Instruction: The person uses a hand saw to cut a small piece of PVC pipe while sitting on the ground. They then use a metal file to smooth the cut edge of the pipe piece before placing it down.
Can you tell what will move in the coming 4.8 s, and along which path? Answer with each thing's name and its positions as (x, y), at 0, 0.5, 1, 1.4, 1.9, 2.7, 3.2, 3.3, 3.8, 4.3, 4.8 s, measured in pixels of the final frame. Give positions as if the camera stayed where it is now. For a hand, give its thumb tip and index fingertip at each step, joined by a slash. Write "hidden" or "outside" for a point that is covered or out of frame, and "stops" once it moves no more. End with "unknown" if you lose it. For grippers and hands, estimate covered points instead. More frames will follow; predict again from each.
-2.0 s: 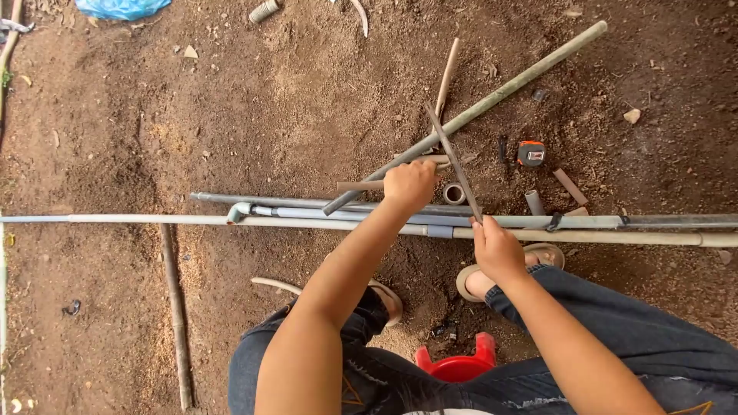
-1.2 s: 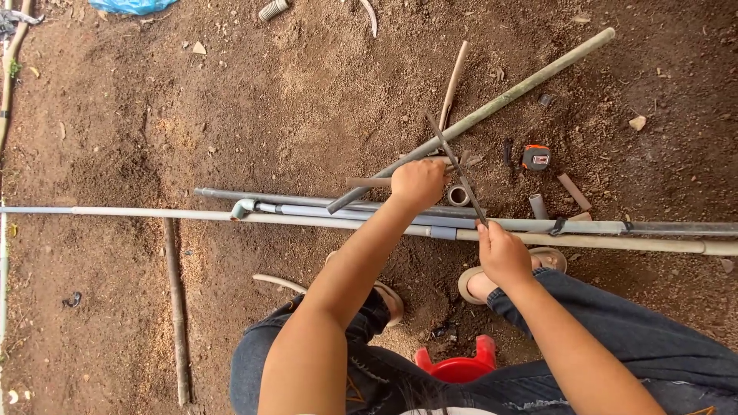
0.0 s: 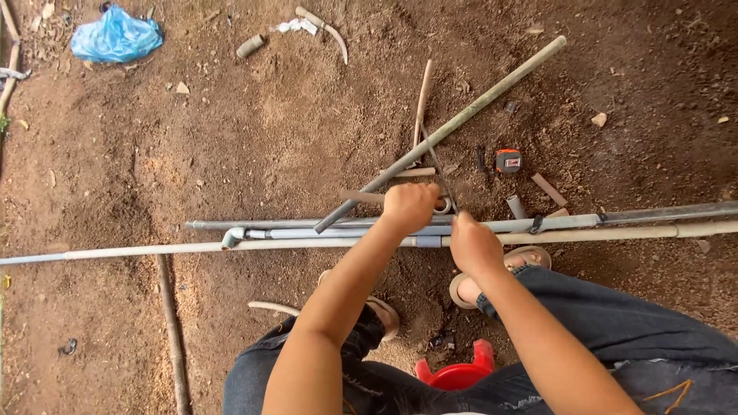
metal hacksaw blade: (441, 171) (443, 185) (432, 189) (428, 181) (432, 175) (423, 182) (438, 175) (434, 164) (433, 171) (437, 170) (448, 157)
short brown PVC pipe piece: (397, 202) (390, 201) (371, 187) (370, 185) (380, 192) (373, 194) (382, 180) (384, 179) (382, 196) (382, 181) (407, 192)
left hand: (432, 201)/(424, 201) (426, 186)/(417, 193) (401, 173)/(396, 178) (402, 172)/(395, 177) (411, 183)/(408, 186) (403, 185)/(400, 191) (422, 177)/(411, 181) (425, 176)/(413, 179) (420, 187)/(416, 191) (419, 169)/(412, 173) (441, 185)/(438, 190)
right hand: (453, 219)/(459, 234) (457, 227)/(461, 237) (455, 238)/(457, 250) (453, 235)/(457, 245) (451, 223)/(455, 238) (444, 220)/(446, 226) (455, 215)/(458, 231) (455, 216)/(458, 233) (457, 211)/(457, 233) (454, 216)/(456, 236) (467, 200)/(467, 215)

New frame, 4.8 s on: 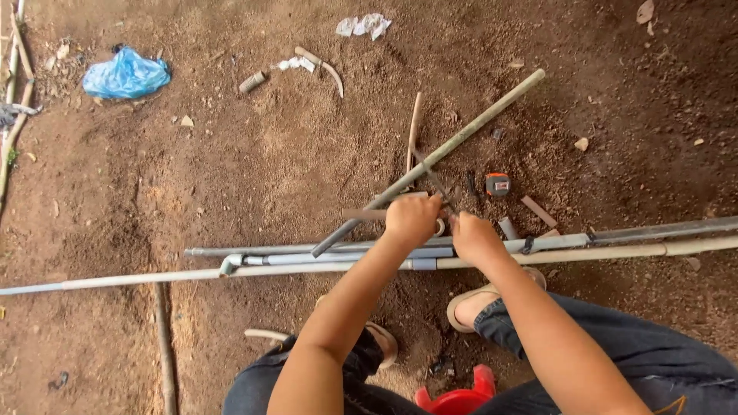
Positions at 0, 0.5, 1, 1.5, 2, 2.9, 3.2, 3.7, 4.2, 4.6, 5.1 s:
metal hacksaw blade: (435, 181) (428, 188) (430, 187) (433, 189) (430, 189) (436, 201) (433, 196) (435, 194) (445, 185) (445, 184) (443, 199)
short brown PVC pipe piece: (398, 214) (375, 209) (372, 199) (377, 203) (374, 199) (379, 200) (373, 200) (379, 199) (403, 215) (409, 221) (387, 204)
left hand: (430, 207)/(427, 213) (409, 194)/(403, 194) (411, 187)/(403, 188) (410, 188)/(406, 196) (414, 190)/(403, 191) (405, 191)/(405, 188) (406, 190)/(403, 184) (408, 191)/(406, 189) (439, 209)/(433, 210) (446, 214)/(438, 217) (417, 196)/(417, 193)
right hand: (455, 222)/(456, 236) (456, 228)/(456, 241) (451, 229)/(455, 235) (456, 236)/(458, 240) (451, 240)/(455, 247) (460, 249)/(463, 268) (459, 243)/(458, 258) (460, 246)/(460, 254) (464, 240)/(466, 255) (468, 238)/(469, 249) (469, 250)/(468, 264)

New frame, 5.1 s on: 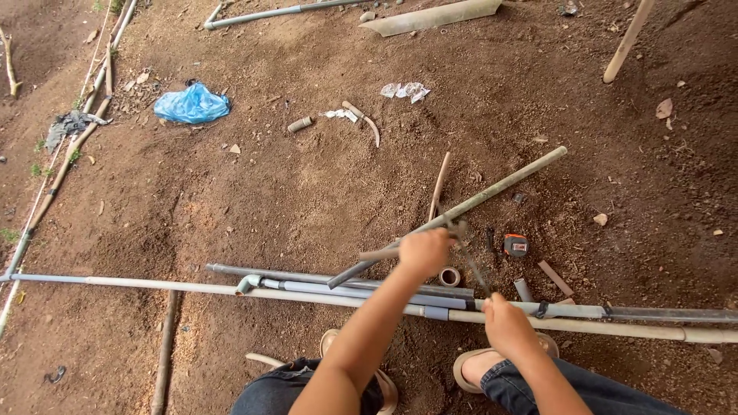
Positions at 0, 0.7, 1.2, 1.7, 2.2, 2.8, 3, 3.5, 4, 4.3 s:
metal hacksaw blade: (465, 251) (471, 236) (463, 252) (461, 258) (474, 262) (489, 267) (478, 247) (485, 237) (474, 216) (486, 248)
short brown PVC pipe piece: (411, 248) (425, 257) (381, 236) (382, 237) (387, 227) (395, 232) (403, 236) (437, 266) (440, 268) (434, 260)
left hand: (440, 245)/(440, 242) (461, 254)/(450, 254) (426, 216)/(411, 226) (423, 222)/(411, 229) (433, 218)/(422, 221) (440, 220)/(432, 223) (446, 242)/(441, 233) (475, 260)/(471, 269) (474, 269)/(477, 270) (476, 262)/(467, 264)
right hand: (486, 305)/(483, 318) (487, 299)/(486, 313) (493, 305)/(491, 319) (490, 313)/(493, 332) (508, 324)/(514, 345) (526, 334)/(531, 354) (504, 317)/(510, 340) (491, 278)/(491, 295) (496, 279)/(498, 280) (495, 299)/(495, 312)

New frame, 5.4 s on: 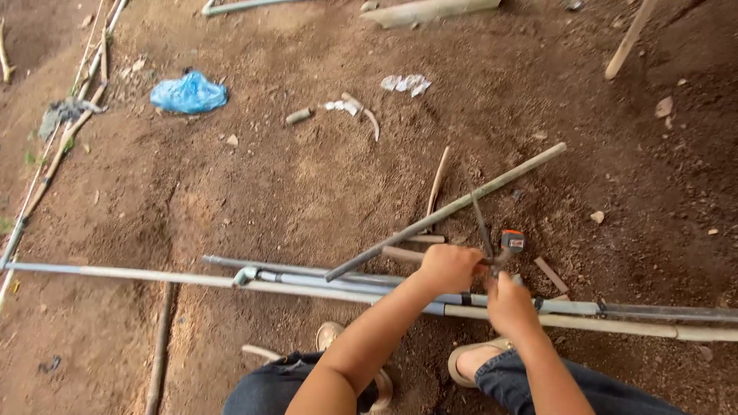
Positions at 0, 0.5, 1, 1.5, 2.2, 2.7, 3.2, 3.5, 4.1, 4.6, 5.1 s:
metal hacksaw blade: (484, 231) (468, 234) (473, 225) (483, 226) (469, 232) (475, 217) (582, 195) (599, 167) (590, 170) (622, 162) (570, 173)
short brown PVC pipe piece: (436, 259) (419, 245) (433, 255) (439, 258) (415, 237) (429, 234) (450, 236) (466, 249) (474, 254) (477, 240) (453, 237)
left hand: (473, 265)/(469, 266) (461, 244)/(449, 243) (481, 261)/(465, 260) (483, 265)/(470, 262) (458, 235)/(451, 236) (471, 236)/(463, 233) (485, 247)/(480, 239) (506, 268)/(507, 259) (510, 276)/(511, 267) (516, 285)/(516, 267) (503, 256)/(525, 240)
right hand: (488, 284)/(485, 292) (483, 296)/(481, 308) (491, 286)/(486, 295) (491, 275)/(490, 279) (487, 292)/(485, 305) (488, 294)/(489, 299) (538, 287)/(516, 288) (522, 281)/(530, 250) (518, 276)/(519, 277) (566, 250)/(584, 240) (523, 276)/(531, 274)

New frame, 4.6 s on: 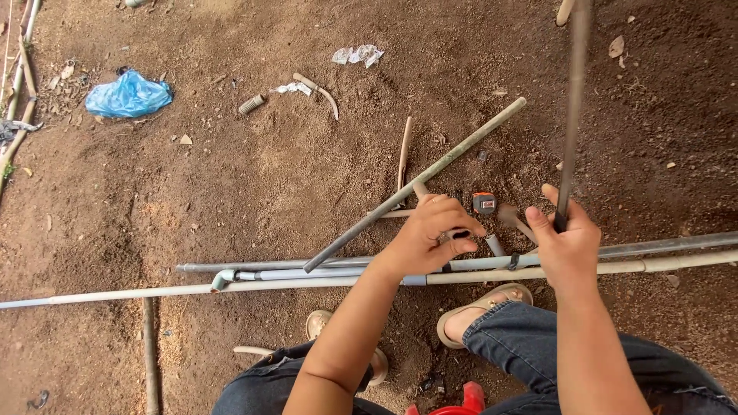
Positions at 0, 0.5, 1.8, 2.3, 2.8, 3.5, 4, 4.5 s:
metal hacksaw blade: (574, 110) (525, 128) (547, 118) (589, 111) (557, 125) (472, 161) (502, 146) (579, 121)
short brown PVC pipe piece: (439, 211) (415, 211) (439, 245) (447, 248) (459, 200) (438, 209) (429, 212) (431, 221)
left hand: (481, 251)/(481, 232) (467, 223)/(486, 204) (492, 239)/(488, 203) (498, 241)/(492, 204) (465, 205)/(469, 180) (425, 185)/(438, 172) (467, 215)/(468, 186) (484, 248)/(486, 214)
right hand: (530, 207)/(546, 193) (490, 239)/(498, 235) (505, 224)/(508, 225) (513, 221)/(513, 224) (519, 216)/(502, 226) (452, 253)/(457, 242) (485, 237)/(483, 228) (495, 243)/(500, 226)

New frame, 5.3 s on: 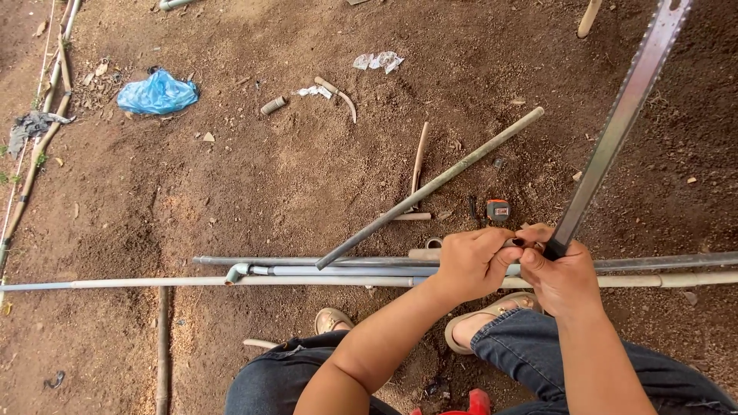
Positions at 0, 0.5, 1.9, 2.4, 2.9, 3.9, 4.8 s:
metal hacksaw blade: (619, 123) (560, 143) (542, 153) (508, 164) (505, 160) (520, 160) (510, 168)
short brown PVC pipe piece: (467, 249) (481, 215) (488, 228) (457, 199) (455, 199) (457, 214) (457, 228)
left hand: (518, 251)/(516, 238) (483, 194)/(503, 193) (502, 224)/(501, 218) (466, 199)/(466, 196) (451, 183)/(454, 178) (465, 205)/(450, 236) (463, 234)/(428, 240)
right hand: (520, 250)/(521, 233) (489, 248)/(495, 227) (481, 234)/(492, 237) (478, 242)/(484, 233) (481, 244)/(483, 238) (489, 245)/(475, 248) (479, 257)/(464, 255)

